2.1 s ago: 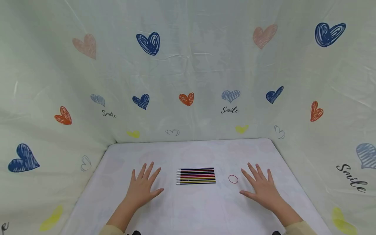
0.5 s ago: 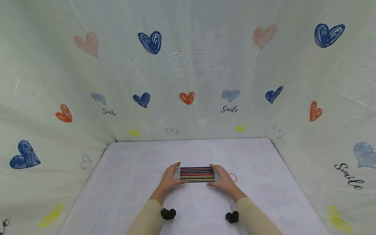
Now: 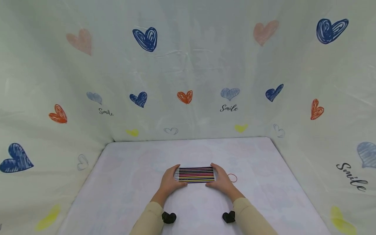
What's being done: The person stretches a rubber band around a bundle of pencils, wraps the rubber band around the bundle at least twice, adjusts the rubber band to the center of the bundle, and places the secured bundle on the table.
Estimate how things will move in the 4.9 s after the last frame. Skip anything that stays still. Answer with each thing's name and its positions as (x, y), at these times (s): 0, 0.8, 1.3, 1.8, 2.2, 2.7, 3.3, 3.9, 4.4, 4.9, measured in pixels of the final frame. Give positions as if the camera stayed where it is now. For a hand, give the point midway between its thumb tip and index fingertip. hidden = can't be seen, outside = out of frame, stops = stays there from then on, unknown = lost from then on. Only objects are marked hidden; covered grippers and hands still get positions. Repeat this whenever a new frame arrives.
bundle of colored pencils: (196, 175) (196, 177) (196, 178) (196, 181) (196, 181) (196, 182) (196, 182) (195, 184) (195, 183) (195, 176)
left hand: (181, 176) (182, 178) (183, 181) (182, 184) (183, 184) (183, 186) (182, 188) (183, 190) (182, 189) (182, 183)
right hand: (207, 175) (207, 178) (207, 180) (208, 183) (208, 183) (208, 186) (207, 187) (207, 189) (207, 188) (208, 181)

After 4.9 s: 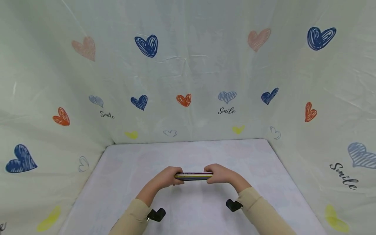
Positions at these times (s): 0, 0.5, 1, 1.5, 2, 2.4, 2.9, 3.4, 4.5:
left hand: (181, 184) (183, 181) (187, 181) (189, 184) (186, 184) (181, 184) (178, 185) (179, 186) (180, 188)
right hand: (207, 182) (207, 178) (206, 179) (205, 182) (202, 184) (211, 181) (224, 180) (226, 184) (228, 181)

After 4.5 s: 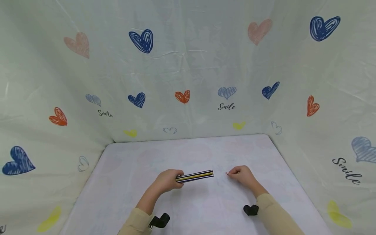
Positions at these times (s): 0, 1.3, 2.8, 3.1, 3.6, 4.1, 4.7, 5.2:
bundle of colored pencils: (193, 176) (192, 174) (198, 172) (196, 166) (197, 165) (198, 163) (199, 165) (195, 168)
red rubber band: (229, 174) (218, 167) (213, 168) (210, 167) (209, 167) (212, 165) (214, 161) (214, 161)
left hand: (181, 186) (180, 184) (187, 182) (186, 177) (189, 177) (191, 177) (192, 176) (186, 176)
right hand: (228, 177) (217, 174) (208, 175) (207, 178) (205, 177) (212, 166) (223, 161) (217, 162)

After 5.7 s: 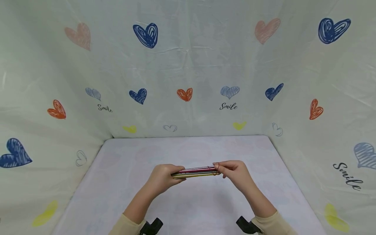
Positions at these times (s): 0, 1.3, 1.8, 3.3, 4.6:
right hand: (213, 169) (211, 175) (207, 177) (213, 171) (209, 170)

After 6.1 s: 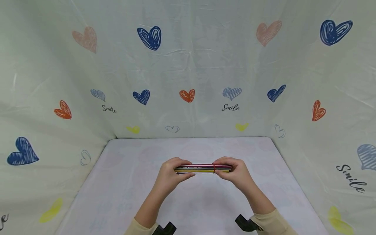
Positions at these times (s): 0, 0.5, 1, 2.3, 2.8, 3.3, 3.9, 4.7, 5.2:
red rubber band: (214, 168) (215, 169) (213, 171) (209, 171) (207, 173) (208, 172) (206, 172) stops
right hand: (213, 171) (214, 171) (210, 174) (206, 174) (208, 170) (207, 177) (203, 176) stops

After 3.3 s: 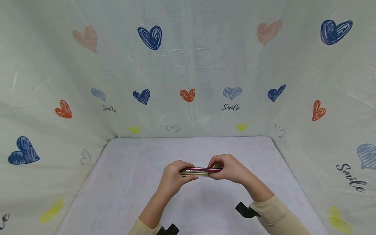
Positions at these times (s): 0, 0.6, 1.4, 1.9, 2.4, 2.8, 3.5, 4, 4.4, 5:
bundle of colored pencils: (202, 172) (202, 171) (202, 173) (201, 172) (201, 173) (201, 172) (202, 169) (200, 165) (200, 162) (200, 166)
red rubber band: (208, 172) (206, 171) (206, 173) (204, 172) (203, 173) (204, 172) (199, 169) (199, 165) (199, 162) (199, 166)
left hand: (194, 175) (196, 175) (195, 177) (195, 176) (196, 177) (196, 177) (191, 173) (186, 164) (186, 159) (188, 166)
right hand: (208, 176) (203, 175) (204, 178) (202, 177) (200, 178) (201, 176) (212, 169) (213, 164) (212, 162) (210, 164)

